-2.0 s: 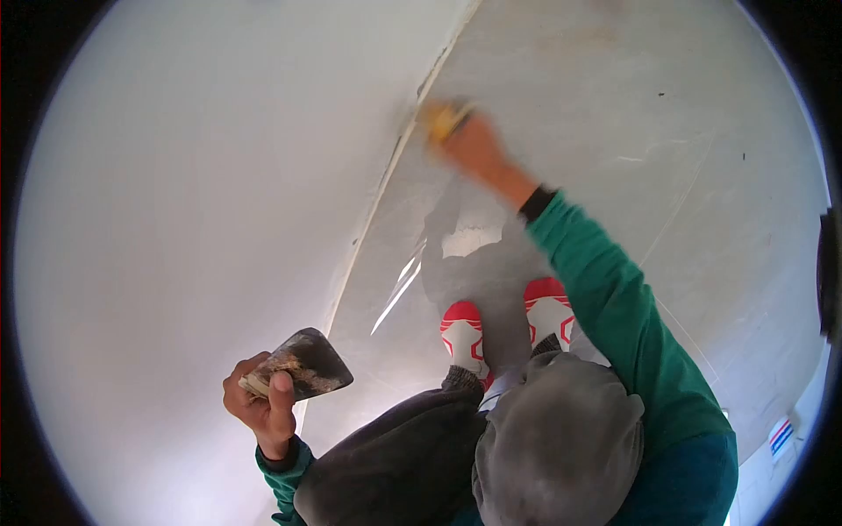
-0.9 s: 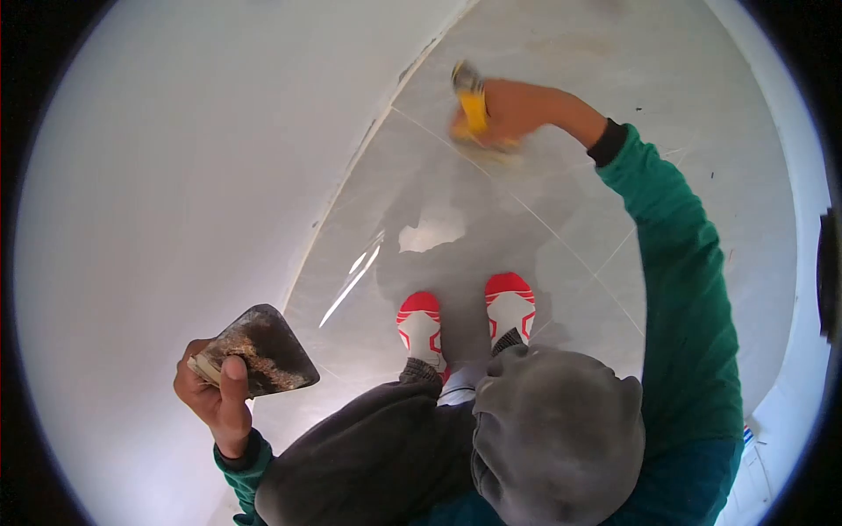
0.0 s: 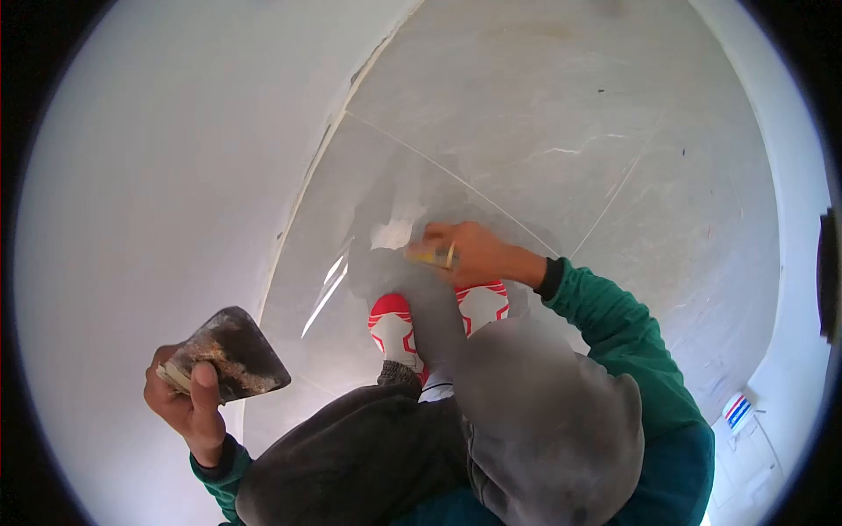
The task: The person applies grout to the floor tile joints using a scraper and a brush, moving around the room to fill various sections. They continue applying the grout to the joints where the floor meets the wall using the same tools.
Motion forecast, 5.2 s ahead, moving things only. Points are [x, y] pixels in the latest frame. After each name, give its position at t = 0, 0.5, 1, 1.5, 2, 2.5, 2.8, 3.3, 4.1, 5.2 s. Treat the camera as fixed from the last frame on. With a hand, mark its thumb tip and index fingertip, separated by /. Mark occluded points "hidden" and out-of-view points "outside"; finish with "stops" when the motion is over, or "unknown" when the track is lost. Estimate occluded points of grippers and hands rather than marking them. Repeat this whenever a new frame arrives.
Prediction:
yellow-handled brush: [432, 254] [468, 245] [556, 255] [446, 235] [657, 208] [636, 212] [610, 187] [436, 54] outside [648, 47]
metal grout scraper: [224, 359] [225, 372] [224, 355] [243, 328] [377, 255] [404, 211] [454, 214] [295, 305] [294, 313] [290, 326]
left hand: [199, 371]/[194, 365] [200, 378]/[199, 370] [198, 363]/[193, 354] [231, 330]/[224, 324] [388, 247]/[369, 248] [421, 207]/[403, 207] [461, 216]/[446, 205] [294, 311]/[277, 310] [295, 320]/[282, 318] [290, 333]/[277, 329]
right hand: [443, 267]/[422, 248] [481, 244]/[480, 216] [555, 261]/[554, 241] [448, 253]/[441, 224] [647, 209]/[654, 194] [623, 212]/[632, 193] [590, 189]/[598, 176] [420, 64]/[428, 62] outside [632, 56]/[635, 49]

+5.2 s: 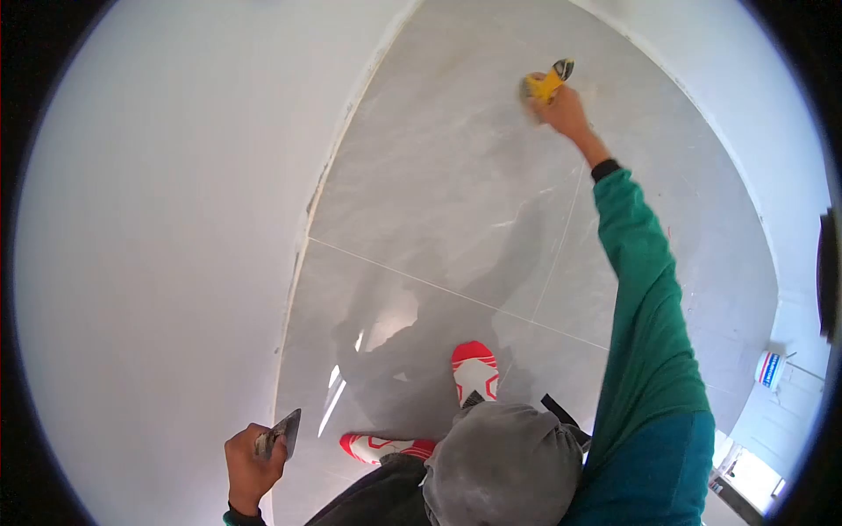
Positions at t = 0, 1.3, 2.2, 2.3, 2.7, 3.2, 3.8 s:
yellow-handled brush: [542, 87] [531, 332] [646, 299] [573, 382] [659, 303] [557, 396] [703, 140]
metal grout scraper: [279, 435] [329, 403] [498, 242] [487, 236] [548, 231] [564, 236] [526, 218]
left hand: [280, 441]/[269, 439] [327, 409]/[314, 409] [496, 240]/[494, 229] [485, 234]/[484, 224] [547, 229]/[548, 219] [565, 237]/[560, 228] [525, 219]/[512, 214]
right hand: [529, 104]/[532, 94] [531, 342]/[527, 326] [626, 297]/[634, 291] [559, 383]/[572, 367] [651, 308]/[656, 312] [555, 380]/[570, 386] [696, 137]/[692, 118]

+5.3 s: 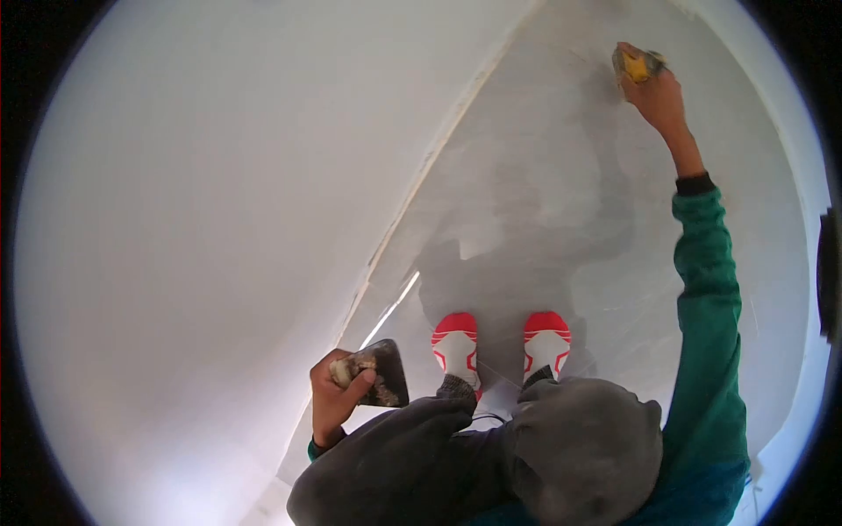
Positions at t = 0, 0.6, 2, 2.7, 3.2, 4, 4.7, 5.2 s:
yellow-handled brush: [635, 68] [547, 52] [639, 13] [610, 128] [689, 175] [734, 254] [725, 201] [763, 230]
metal grout scraper: [372, 375] [373, 378] [371, 378] [376, 378] [385, 382] stops
right hand: [623, 69]/[623, 44] [541, 51]/[542, 38] [625, 17]/[626, 7] [598, 146]/[591, 108] [673, 179]/[676, 153] [725, 268]/[730, 250] [716, 210]/[721, 202] [753, 234]/[754, 234]

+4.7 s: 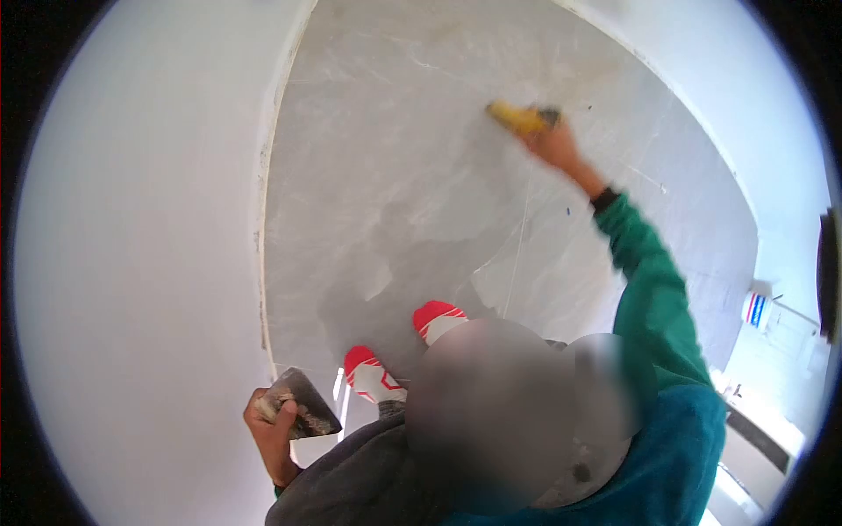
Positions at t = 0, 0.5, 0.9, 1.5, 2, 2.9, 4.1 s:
yellow-handled brush: [520, 118] [577, 113] [573, 116] [616, 168] [557, 209] [528, 175] [310, 8]
metal grout scraper: [299, 405] [300, 407] [312, 376] [340, 392] [264, 455] [418, 225] [392, 227]
left hand: [290, 401]/[282, 403] [294, 403]/[282, 404] [305, 373]/[290, 373] [334, 382]/[315, 380] [258, 456]/[217, 420] [428, 207]/[408, 203] [391, 226]/[381, 222]
right hand: [514, 131]/[517, 122] [568, 123]/[573, 123] [576, 133]/[582, 124] [618, 181]/[625, 171] [567, 225]/[569, 212] [534, 188]/[539, 175] [292, 9]/[306, 16]

